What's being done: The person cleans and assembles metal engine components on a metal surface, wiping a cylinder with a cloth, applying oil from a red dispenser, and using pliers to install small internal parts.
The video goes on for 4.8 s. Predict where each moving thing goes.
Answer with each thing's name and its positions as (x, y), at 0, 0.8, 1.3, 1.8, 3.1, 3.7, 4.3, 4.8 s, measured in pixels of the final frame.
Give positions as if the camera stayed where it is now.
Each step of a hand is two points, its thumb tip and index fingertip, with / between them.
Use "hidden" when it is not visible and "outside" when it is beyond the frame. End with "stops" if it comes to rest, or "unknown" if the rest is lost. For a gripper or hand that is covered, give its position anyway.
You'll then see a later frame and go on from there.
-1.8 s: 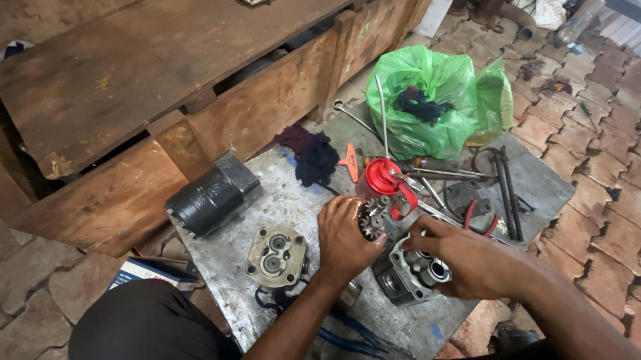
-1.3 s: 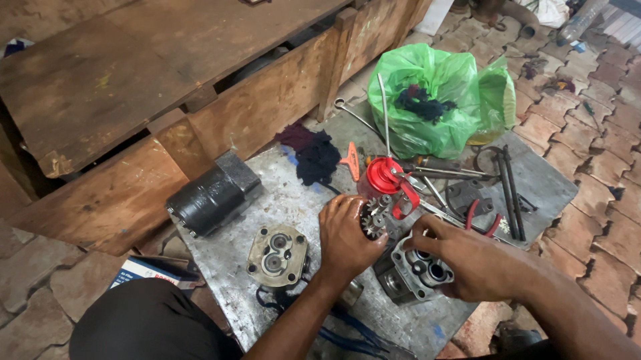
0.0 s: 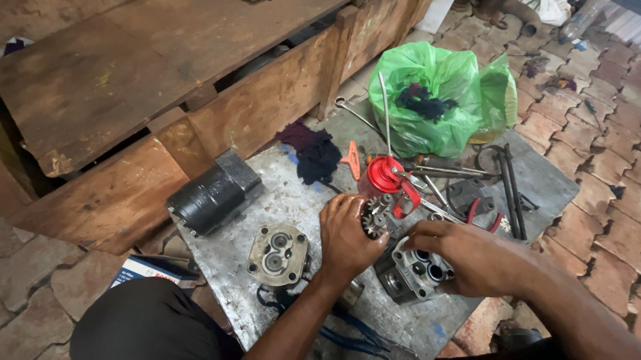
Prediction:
right hand: (439, 295)/(404, 248) (446, 282)/(399, 248) (444, 278)/(419, 250) (437, 279)/(424, 260) (440, 274)/(427, 255) (437, 274)/(430, 264) (436, 276)/(429, 264) (436, 279)/(424, 264)

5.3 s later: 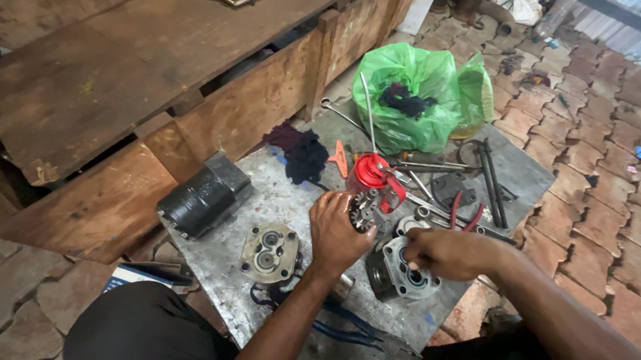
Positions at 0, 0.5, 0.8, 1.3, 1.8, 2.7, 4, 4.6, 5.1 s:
silver pump housing: (403, 270) (399, 270) (408, 277) (407, 278) (408, 280) (379, 192) (368, 208) (364, 222) (362, 224)
left hand: (372, 226)/(354, 196) (370, 226)/(353, 196) (370, 226)/(352, 196) (370, 227)/(352, 198) (369, 226)/(351, 199) (375, 229)/(352, 200) (350, 231)/(344, 209) (352, 226)/(346, 204) (347, 225)/(348, 206)
right hand: (421, 268)/(419, 268) (420, 270)/(410, 272) (426, 275)/(422, 271) (421, 276)/(425, 275) (427, 316)/(395, 243) (369, 235)/(380, 142) (392, 209)/(376, 169) (393, 223)/(373, 187) (393, 224)/(371, 187)

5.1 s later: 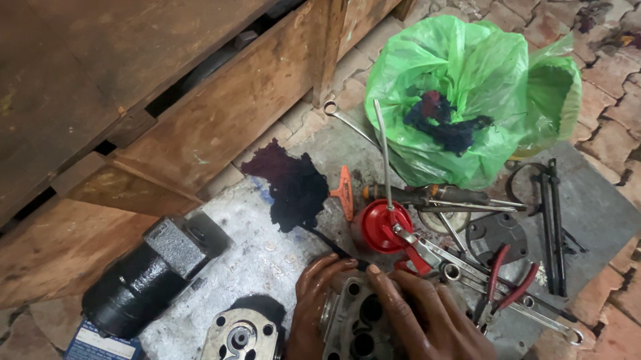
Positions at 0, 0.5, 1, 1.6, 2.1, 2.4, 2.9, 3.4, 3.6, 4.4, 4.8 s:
silver pump housing: (359, 320) (361, 319) (368, 329) (373, 315) (380, 311) (396, 289) (386, 275) (373, 287) (389, 333) outside outside
gear and shaft assembly with dark flange: hidden hidden hidden hidden (339, 286) (343, 275) (350, 277) (343, 275) (333, 292) outside outside
left hand: (343, 297)/(348, 266) (354, 310)/(341, 261) (362, 314)/(338, 267) (364, 323)/(347, 270) (369, 304)/(327, 255) (353, 301)/(341, 263) (329, 262)/(369, 263) (317, 262)/(376, 260) (301, 278)/(370, 263) outside/(321, 290) (255, 345)/(289, 317)
right hand: (403, 321)/(377, 266) (399, 319)/(384, 264) outside/(378, 268) outside/(387, 258) (378, 358)/(377, 263) (409, 339)/(407, 236) (357, 316)/(396, 214) (345, 322)/(377, 220) outside/(403, 266) outside/(449, 345) outside

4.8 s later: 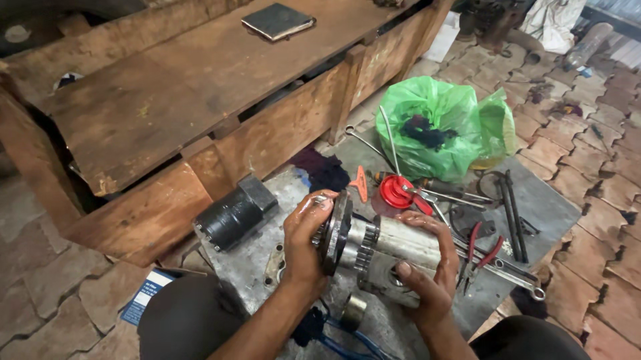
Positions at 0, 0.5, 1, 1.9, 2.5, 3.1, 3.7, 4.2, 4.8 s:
silver pump housing: (404, 262) (394, 265) (394, 265) (384, 269) (389, 273) (366, 244) (390, 234) (396, 236) (385, 237)
gear and shaft assembly with dark flange: (340, 235) (342, 246) (344, 249) (342, 256) (347, 260) (333, 246) (352, 242) (363, 242) (364, 251)
left hand: (325, 204)/(339, 199) (334, 218)/(346, 209) (331, 222)/(352, 207) (334, 223)/(348, 224) (339, 227)/(347, 233) (319, 215)/(340, 211) (327, 206)/(365, 205) (348, 219)/(370, 224) (357, 225)/(378, 228)
right hand: (405, 269)/(410, 221) (394, 271)/(394, 227) (385, 284)/(396, 231) (370, 287)/(382, 237) (394, 257)/(383, 233) (393, 203)/(396, 161) (453, 228)/(399, 194) (452, 217)/(414, 211) (421, 210)/(399, 205)

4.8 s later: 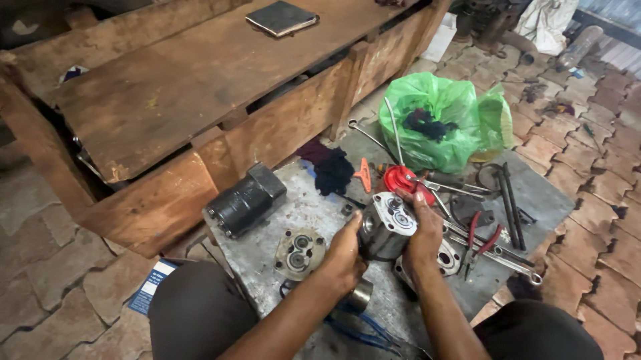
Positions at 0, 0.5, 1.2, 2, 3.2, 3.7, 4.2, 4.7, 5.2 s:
gear and shaft assembly with dark flange: (368, 238) (380, 244) (380, 245) (379, 242) (374, 246) (369, 244) (373, 247) (377, 249) (379, 248)
short metal sleeve: (359, 295) (359, 295) (359, 295) (359, 295) (414, 253) (408, 236) (414, 250) hidden hidden
left hand: (360, 213)/(381, 216) (380, 208)/(350, 219) (388, 202)/(387, 219) (385, 200)/(383, 218) (381, 213)/(358, 206) (365, 203)/(373, 216) (377, 210)/(350, 204) (389, 212)/(351, 200) (385, 211)/(354, 198)
right hand: (422, 197)/(401, 193) (414, 206)/(396, 212) (413, 209)/(395, 209) (412, 248)/(400, 256) (395, 256)/(417, 237) (391, 247)/(403, 235) (403, 256)/(417, 232) (395, 259)/(421, 221) (409, 243)/(407, 215)

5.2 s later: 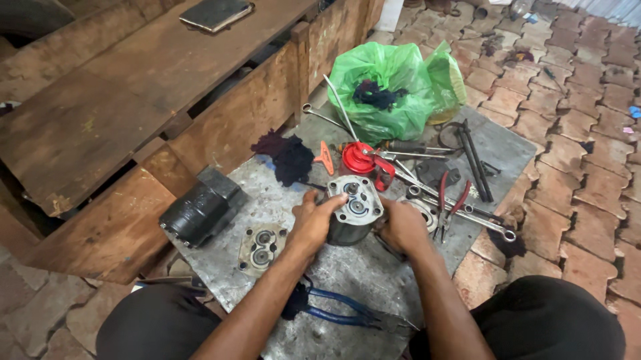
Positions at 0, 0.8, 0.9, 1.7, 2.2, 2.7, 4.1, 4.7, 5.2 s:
gear and shaft assembly with dark flange: (346, 236) (346, 238) (348, 238) (348, 237) hidden hidden hidden (356, 221) (343, 224)
blue-handled pliers: (349, 310) (349, 310) (349, 310) (349, 310) (349, 310) (353, 317) (412, 283) (378, 285) (378, 285)
left hand: (343, 198)/(315, 190) (340, 193)/(318, 190) (341, 192)/(318, 187) (340, 191)/(315, 188) (362, 215)/(322, 177) (369, 238)/(332, 173) (377, 249)/(340, 183) (372, 229)/(345, 166) (335, 169)/(304, 129)
right hand: (378, 224)/(372, 197) (370, 228)/(373, 205) (372, 225)/(374, 206) (387, 215)/(402, 192) (398, 295)/(396, 275) (406, 320)/(408, 318) (408, 305)/(413, 276) (402, 262)/(412, 229) (395, 203)/(410, 167)

